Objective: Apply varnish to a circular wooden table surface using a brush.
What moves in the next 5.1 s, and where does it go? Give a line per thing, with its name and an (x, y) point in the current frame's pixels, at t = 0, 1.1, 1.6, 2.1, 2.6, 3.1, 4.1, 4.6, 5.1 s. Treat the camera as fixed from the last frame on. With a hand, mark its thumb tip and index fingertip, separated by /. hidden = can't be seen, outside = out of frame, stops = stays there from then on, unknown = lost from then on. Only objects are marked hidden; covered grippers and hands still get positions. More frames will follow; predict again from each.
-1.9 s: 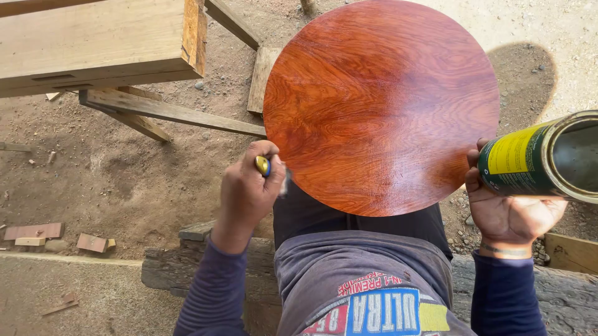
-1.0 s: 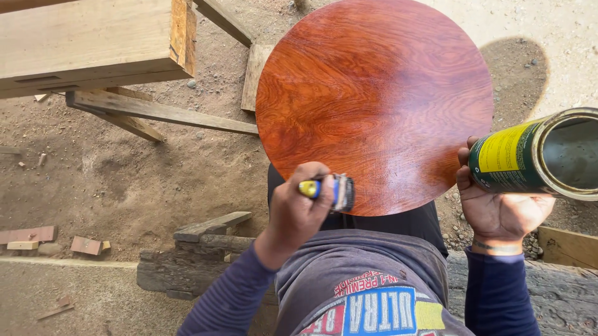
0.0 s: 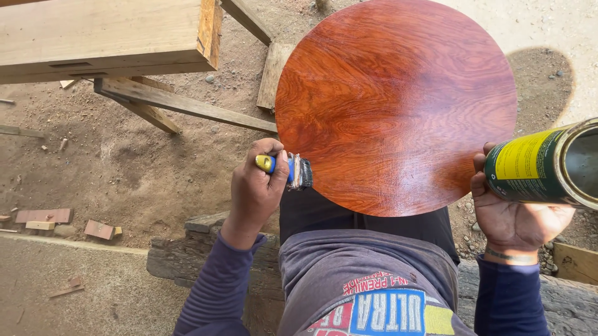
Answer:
blue and yellow paintbrush: (288, 170) (287, 173) (285, 174) (280, 159) (415, 223) (472, 216) (460, 242) (454, 245) (468, 239)
green and yellow varnish can: (548, 165) (542, 162) (531, 162) (530, 170) (460, 197) (446, 200) (433, 211) (431, 213) (436, 215)
left hand: (286, 154)/(279, 147) (283, 163)/(280, 161) (296, 175)/(292, 168) (281, 148)/(276, 143) (346, 277)/(332, 237) (444, 280)/(463, 264) (455, 242)/(479, 237) (450, 242)/(476, 236) (456, 234)/(468, 230)
right hand: (565, 170)/(514, 150) (552, 171)/(510, 151) (554, 168)/(493, 140) (557, 180)/(495, 153) (494, 169)/(434, 157) (496, 192)/(439, 175) (425, 213)/(415, 198) (428, 210)/(413, 196) (412, 219)/(408, 198)

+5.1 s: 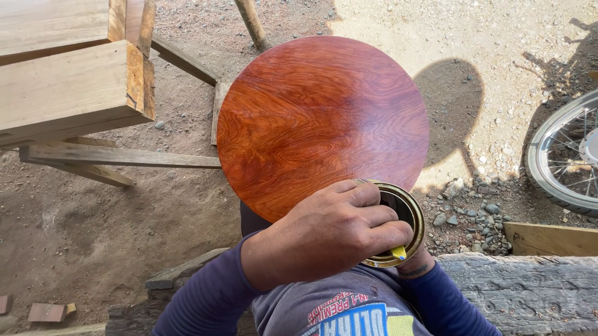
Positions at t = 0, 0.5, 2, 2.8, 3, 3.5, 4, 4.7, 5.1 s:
blue and yellow paintbrush: (396, 248) (379, 240) (224, 185) (247, 193) (231, 200) (264, 191) (217, 182) (276, 170) (235, 161)
green and yellow varnish can: (388, 219) (382, 214) (434, 187) (440, 185) stops
left hand: (386, 245)/(395, 239) (371, 247)/(393, 236) (206, 177)/(203, 178) (245, 183)/(238, 181) (227, 190)/(221, 188) (260, 179)/(256, 178) (214, 170)/(211, 169) (275, 158)/(270, 155) (234, 149)/(231, 147)
right hand: (367, 227)/(361, 208) (381, 220)/(362, 203) (455, 181)/(402, 166) (456, 183)/(408, 168) (457, 181)/(411, 166) (462, 177)/(413, 165) (456, 173)/(413, 161) (453, 176)/(410, 160) (459, 182)/(409, 167)

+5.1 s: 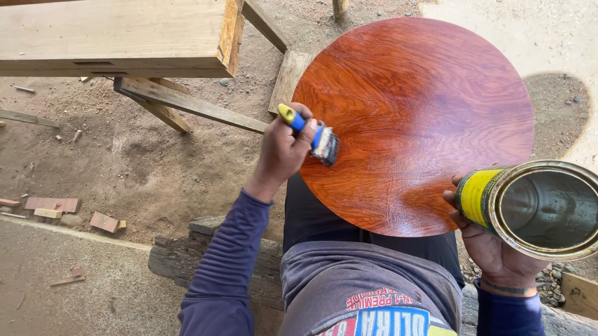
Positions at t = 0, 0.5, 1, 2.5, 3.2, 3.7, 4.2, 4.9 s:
blue and yellow paintbrush: (311, 133) (292, 125) (327, 142) (437, 150) (426, 137) (469, 131) (396, 113) (446, 113)
green and yellow varnish can: (533, 206) (535, 208) (535, 207) (587, 221) (578, 217) (577, 221) (570, 216) (566, 223)
left hand: (314, 121)/(310, 119) (302, 122)/(297, 117) (331, 131)/(326, 127) (453, 144)/(443, 136) (429, 144)/(429, 125) (486, 127)/(476, 115) (404, 116)/(398, 106) (459, 105)/(449, 98)
right hand: (557, 213)/(494, 183) (560, 211)/(498, 183) (558, 211)/(498, 182) outside/(542, 191) outside/(530, 182) outside/(529, 185) (593, 216)/(529, 182) (589, 215)/(520, 186)

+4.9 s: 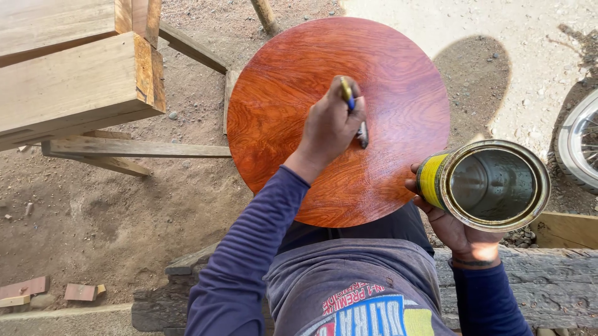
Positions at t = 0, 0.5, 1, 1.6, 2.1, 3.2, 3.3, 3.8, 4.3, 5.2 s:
blue and yellow paintbrush: (353, 107) (304, 115) (332, 138) (273, 189) (383, 187) (437, 169) (430, 173) (366, 185) (450, 239) (458, 242)
green and yellow varnish can: (482, 185) (475, 181) (477, 182) (479, 175) (512, 180) (540, 192) (540, 193) (491, 194) (431, 212) (426, 213)
left hand: (362, 97)/(352, 92) (310, 123)/(299, 109) (346, 133)/(333, 124) (287, 180)/(277, 179) (404, 188)/(393, 175) (455, 178)/(442, 158) (450, 181)/(433, 164) (365, 193)/(349, 176) (443, 283)/(428, 255) (475, 270)/(465, 238)
right hand: (497, 174)/(440, 159) (486, 173)/(428, 157) (486, 173)/(434, 162) (493, 174)/(442, 156) (506, 180)/(463, 161) (557, 195)/(500, 166) (557, 197)/(505, 168) (503, 177)/(446, 160) (480, 186)/(417, 171) (460, 184)/(406, 180)

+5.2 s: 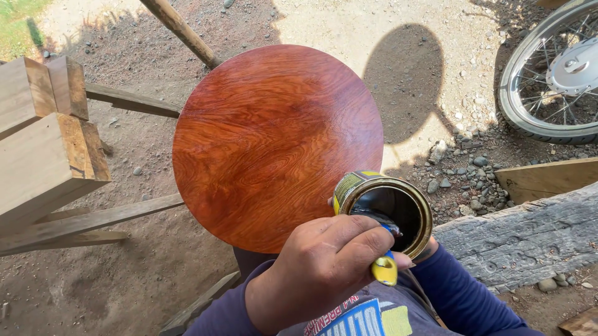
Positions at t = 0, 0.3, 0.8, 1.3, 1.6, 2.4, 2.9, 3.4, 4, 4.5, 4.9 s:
blue and yellow paintbrush: (386, 247) (386, 257) (377, 256) (369, 252) (370, 252) (293, 191) (339, 169) (355, 176) (332, 198) (357, 187) (318, 219)
green and yellow varnish can: (381, 212) (382, 225) (374, 226) (376, 226) (376, 225) (385, 207) (496, 174) (496, 171) (489, 166) (494, 171) (488, 167)
left hand: (407, 270)/(389, 242) (403, 263)/(388, 242) (397, 261)/(378, 245) (392, 265)/(366, 247) (392, 260)/(370, 243) (223, 197)/(228, 182) (332, 171)/(328, 162) (354, 181)/(354, 170) (332, 200)/(329, 191) (364, 192)/(358, 183) (318, 229)/(313, 222)
right hand: (403, 176)/(355, 185) (395, 183)/(354, 191) (390, 191)/(350, 202) (393, 191)/(354, 199) (394, 193)/(355, 200) (425, 198)/(384, 186) (507, 168)/(453, 153) (507, 166)/(457, 146) (500, 163)/(443, 148) (505, 165)/(454, 151) (495, 162)/(444, 148)

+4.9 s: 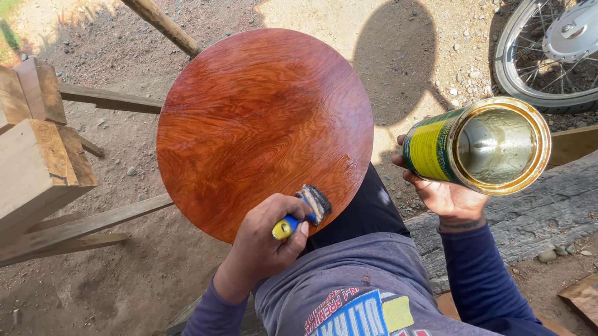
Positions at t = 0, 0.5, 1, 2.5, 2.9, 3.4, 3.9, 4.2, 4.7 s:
blue and yellow paintbrush: (302, 214) (339, 190) (311, 228) (329, 174) (346, 181) (304, 256) (328, 225) (302, 266) (330, 163)
green and yellow varnish can: (477, 147) (479, 149) (474, 141) (475, 140) (478, 142) (467, 134) (485, 138) (475, 133) (477, 134)
left hand: (303, 224)/(297, 217) (349, 198)/(343, 187) (318, 244)/(315, 233) (343, 180)/(328, 167) (357, 186)/(341, 174) (317, 257)/(304, 248) (344, 242)/(336, 228) (313, 271)/(304, 258) (343, 169)/(332, 156)
right hand: (483, 141)/(431, 130) (491, 144)/(432, 129) (485, 141)/(424, 130) (480, 137)/(424, 130) (485, 140)/(430, 126) (474, 133)/(416, 125) (490, 138)/(434, 128) (481, 132)/(421, 127) (482, 133)/(422, 127)

